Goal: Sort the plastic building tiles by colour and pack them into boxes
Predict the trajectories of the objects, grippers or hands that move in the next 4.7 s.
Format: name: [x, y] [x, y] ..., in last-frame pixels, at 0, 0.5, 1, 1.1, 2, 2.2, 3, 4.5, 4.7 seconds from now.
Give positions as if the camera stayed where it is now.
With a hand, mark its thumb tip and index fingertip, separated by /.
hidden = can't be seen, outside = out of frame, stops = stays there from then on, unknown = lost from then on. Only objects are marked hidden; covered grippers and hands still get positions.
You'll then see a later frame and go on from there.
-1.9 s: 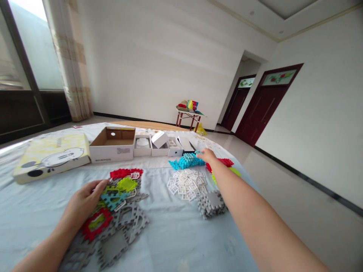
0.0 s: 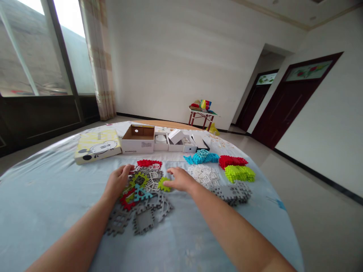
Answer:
solid lime green tile: [164, 184] [195, 159] [243, 165] [241, 166] hidden hidden hidden hidden hidden
lime green open frame tile: [139, 180] [139, 180] [139, 180] [139, 180] [142, 183] [146, 183] [166, 192] hidden hidden
left hand: [131, 166]/[135, 169] [130, 167]/[133, 169] [131, 166]/[134, 170] [131, 166]/[133, 170] [124, 165]/[130, 166] [125, 165]/[130, 166] [136, 167]/[139, 169] [145, 169]/[146, 171] [144, 169]/[146, 171]
right hand: [164, 185]/[165, 173] [194, 166]/[196, 157] [241, 165]/[245, 163] [241, 162]/[244, 161] [142, 192]/[142, 176] [144, 195]/[147, 175] [172, 204]/[169, 186] [212, 163]/[211, 157] [184, 180]/[181, 172]

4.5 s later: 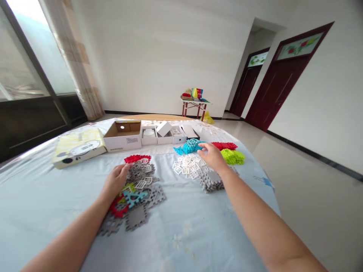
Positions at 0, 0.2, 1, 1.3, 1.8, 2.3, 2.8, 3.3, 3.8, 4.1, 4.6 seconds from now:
grey square frame tile: hidden hidden [151, 184] [178, 171] [225, 173] hidden hidden hidden hidden hidden hidden
grey square frame tile: hidden hidden hidden hidden hidden hidden hidden [136, 177] [177, 176] [191, 185] [195, 191]
left hand: [129, 166]/[132, 168] [129, 165]/[133, 167] [118, 165]/[122, 165] [120, 165]/[123, 165] [121, 166]/[124, 165] [119, 166]/[123, 166] [137, 169]/[138, 166] [138, 178]/[137, 172] [178, 175]/[177, 177] [190, 179]/[186, 173] [192, 197]/[192, 186]
right hand: [199, 152]/[197, 146] [169, 172]/[167, 164] [158, 187]/[150, 180] [182, 166]/[177, 160] [224, 160]/[218, 156] [201, 170]/[194, 166] [210, 163]/[205, 160] [236, 156]/[233, 153] [237, 156]/[233, 153] [236, 156]/[232, 154] [232, 158]/[229, 155]

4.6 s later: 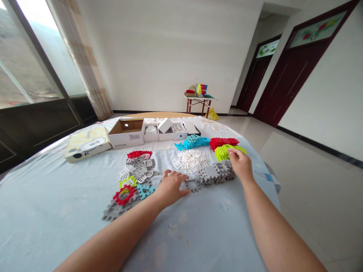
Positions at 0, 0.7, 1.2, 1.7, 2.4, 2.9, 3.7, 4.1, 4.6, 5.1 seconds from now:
grey lattice tile: hidden hidden [137, 166] [187, 176] [192, 185] stops
red lattice tile: hidden hidden hidden hidden hidden [133, 156] [134, 153] [132, 151] [180, 143] [223, 134]
left hand: [189, 190]/[189, 180] [144, 173]/[140, 171] [141, 165]/[138, 167] [183, 171]/[181, 178] [189, 194]/[190, 179] [171, 173]/[170, 166] [136, 157]/[132, 153] [134, 155]/[129, 149] [177, 149]/[175, 141] [221, 138]/[217, 134]
right hand: [231, 153]/[228, 150] [236, 154]/[233, 152] [245, 153]/[243, 149] [245, 154]/[242, 150] [244, 154]/[242, 150] [242, 155]/[240, 151] stops

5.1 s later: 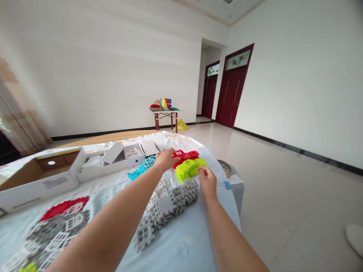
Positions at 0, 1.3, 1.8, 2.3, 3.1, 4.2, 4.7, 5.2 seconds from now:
solid red tile: [56, 212] hidden hidden [107, 200] hidden hidden hidden hidden

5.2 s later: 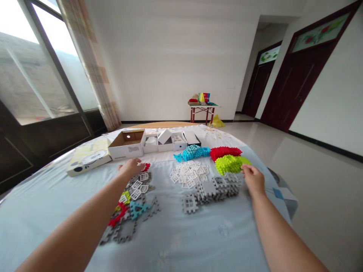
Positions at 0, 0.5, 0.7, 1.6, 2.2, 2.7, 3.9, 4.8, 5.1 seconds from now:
red lattice tile: [146, 167] [146, 164] [150, 160] [160, 166] [185, 149] [211, 146] hidden hidden hidden
left hand: [145, 164]/[141, 163] [149, 166]/[144, 162] [152, 164]/[150, 155] [162, 171]/[160, 164] [188, 154]/[187, 151] [212, 152]/[208, 143] [140, 168]/[139, 167] [130, 178]/[125, 177] [136, 185]/[131, 179]

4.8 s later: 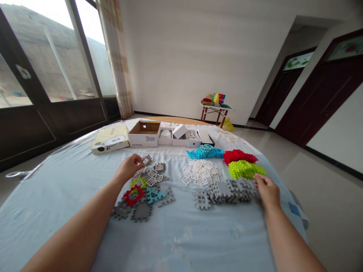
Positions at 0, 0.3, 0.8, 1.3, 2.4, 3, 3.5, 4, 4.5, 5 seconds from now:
grey square tile: hidden hidden [146, 169] [164, 170] [200, 201] stops
white window insert: hidden hidden hidden [138, 171] hidden [139, 163] [137, 163] [139, 156] [196, 162] hidden
left hand: [146, 165]/[141, 163] [151, 172]/[147, 166] [153, 170]/[148, 167] [172, 178]/[169, 162] [146, 162]/[144, 158] [144, 163]/[143, 160] [142, 161]/[142, 160] [146, 153]/[145, 152] [193, 163]/[192, 159] [146, 158]/[143, 157]
right hand: [256, 177]/[255, 175] [256, 177]/[255, 175] [257, 176]/[254, 173] [257, 175]/[254, 173] [259, 175]/[258, 172] [255, 172]/[252, 170] [254, 169]/[251, 169] [253, 170]/[249, 172] stops

